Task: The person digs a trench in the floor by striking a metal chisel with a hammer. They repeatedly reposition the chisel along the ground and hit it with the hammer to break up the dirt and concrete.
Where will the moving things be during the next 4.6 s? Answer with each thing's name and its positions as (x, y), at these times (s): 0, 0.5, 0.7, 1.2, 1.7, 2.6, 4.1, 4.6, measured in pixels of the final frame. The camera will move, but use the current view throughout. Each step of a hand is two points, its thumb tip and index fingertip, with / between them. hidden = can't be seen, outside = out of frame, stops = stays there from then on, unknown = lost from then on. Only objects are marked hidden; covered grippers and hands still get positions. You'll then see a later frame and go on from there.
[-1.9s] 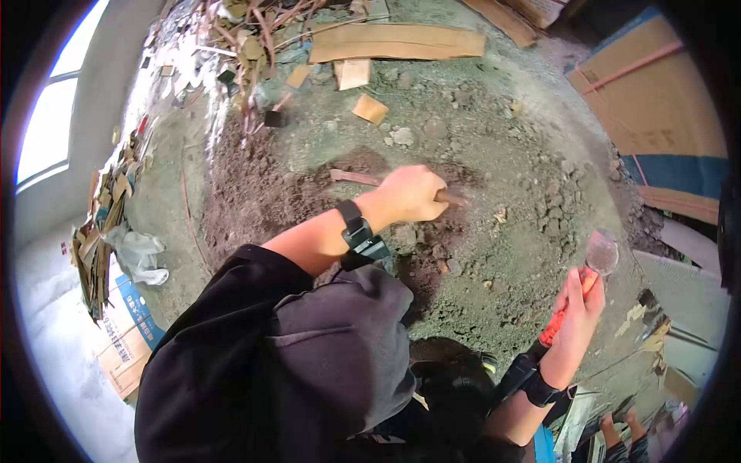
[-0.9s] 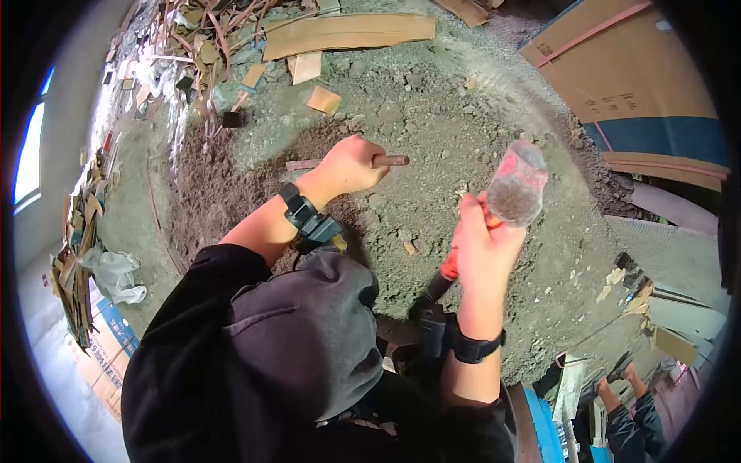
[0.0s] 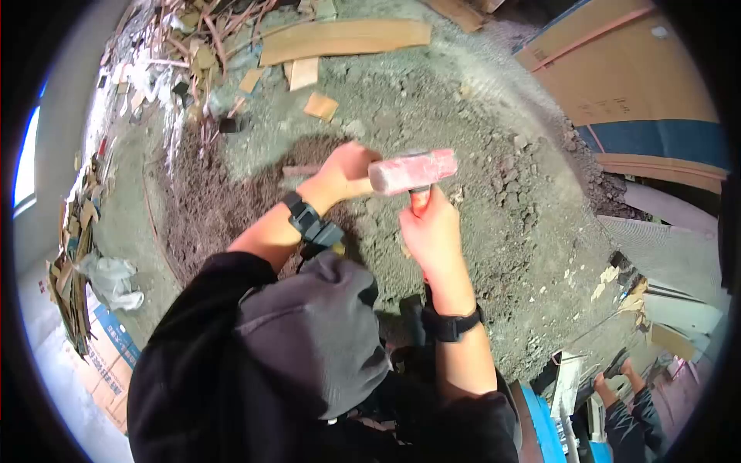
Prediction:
rusty metal chisel: (308, 170) (374, 166) (371, 167) (351, 163) (365, 165) stops
red sledge hammer with black grip: (419, 201) (481, 224) (508, 239) (466, 214) (535, 259) (496, 251) (464, 238) (507, 247)
left hand: (378, 177)/(373, 174) (376, 171)/(363, 171) (371, 171)/(360, 171) (357, 172)/(346, 166) (360, 172)/(352, 168) stops
right hand: (409, 199)/(417, 196) (461, 211)/(471, 220) (492, 210)/(499, 218) (444, 217)/(452, 219) (517, 285)/(519, 286) (442, 305)/(451, 302) (440, 279)/(446, 278) (481, 274)/(484, 273)

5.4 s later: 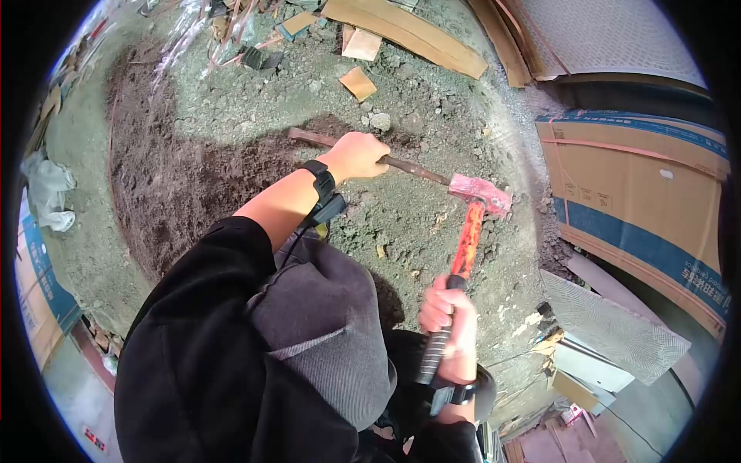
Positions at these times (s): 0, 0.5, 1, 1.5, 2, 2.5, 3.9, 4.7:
rusty metal chisel: (390, 161) (389, 158) (388, 150) (384, 151) (307, 177) (323, 181) (145, 169) (180, 165)
red sledge hammer with black grip: (464, 255) (487, 262) (510, 272) (457, 268) (445, 277) (441, 260) (428, 252) (419, 249)
left hand: (383, 168)/(375, 160) (382, 165)/(374, 157) (383, 160)/(374, 150) (377, 162)/(369, 153) (326, 230)/(324, 222) (316, 179)/(323, 173) (176, 128)/(173, 153) (214, 124)/(212, 151)
right hand: (444, 291)/(445, 290) (463, 295)/(465, 296) (480, 291)/(481, 291) (447, 278)/(449, 287) (434, 281)/(432, 287) (425, 275)/(420, 278) (410, 274)/(412, 270) (405, 255)/(409, 256)

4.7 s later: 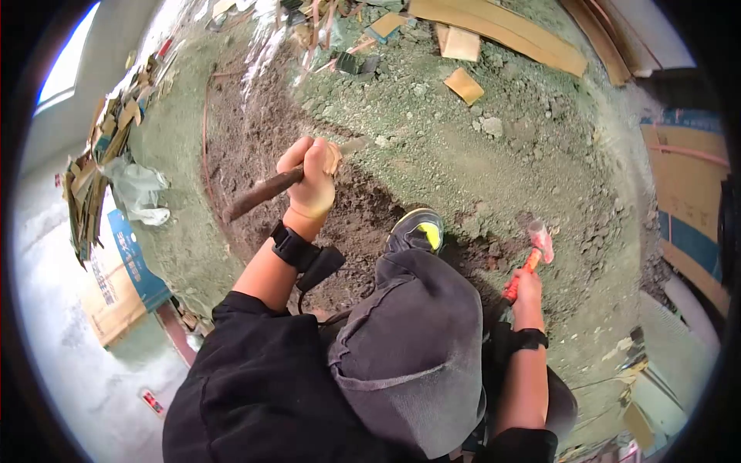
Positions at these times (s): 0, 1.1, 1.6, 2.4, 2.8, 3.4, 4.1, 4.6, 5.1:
rusty metal chisel: (284, 181) (340, 131) (336, 121) (339, 115) (331, 112) (330, 108) (329, 110) (334, 113) (269, 218)
red sledge hammer with black grip: (530, 265) (372, 263) (244, 236) (286, 158) (269, 148) (108, 127) (195, 162) (328, 118) (576, 262)
left hand: (317, 138)/(318, 166) (347, 130)/(337, 145) (340, 128)/(339, 134) (344, 114)/(339, 125) (336, 112)/(335, 117) (337, 114)/(330, 122) (338, 109)/(332, 120) (342, 109)/(337, 120) (287, 182)/(295, 199)
right hand: (515, 270)/(519, 272) (310, 273)/(372, 282) (265, 266)/(295, 290) (293, 224)/(323, 193) (284, 215)/(311, 198) (185, 210)/(178, 210) (225, 216)/(233, 218) (324, 188)/(358, 159) (552, 267)/(567, 273)

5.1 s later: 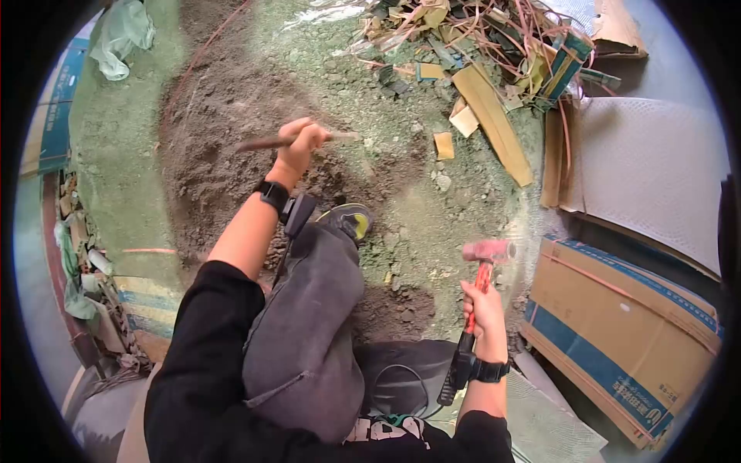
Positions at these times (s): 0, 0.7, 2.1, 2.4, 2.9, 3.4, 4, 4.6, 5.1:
rusty metal chisel: (279, 141) (346, 110) (366, 120) (379, 110) (371, 122) (370, 103) (395, 121) (396, 126) (387, 119)
red sledge hammer with black grip: (482, 284) (453, 282) (429, 144) (448, 108) (455, 139) (499, 266) (494, 270) (503, 254) (429, 220)
left hand: (318, 126)/(313, 141) (369, 111)/(362, 127) (387, 114)/(377, 117) (392, 107)/(378, 113) (384, 119)/(372, 121) (384, 125)/(369, 111) (384, 137)/(379, 143) (397, 144)/(391, 161) (395, 133)/(384, 152)
right hand: (464, 281)/(473, 289) (434, 284)/(444, 293) (432, 151)/(442, 145) (435, 118)/(439, 106) (439, 145)/(453, 153) (490, 279)/(495, 282) (496, 283)/(496, 284) (499, 246)/(510, 233) (433, 226)/(448, 209)

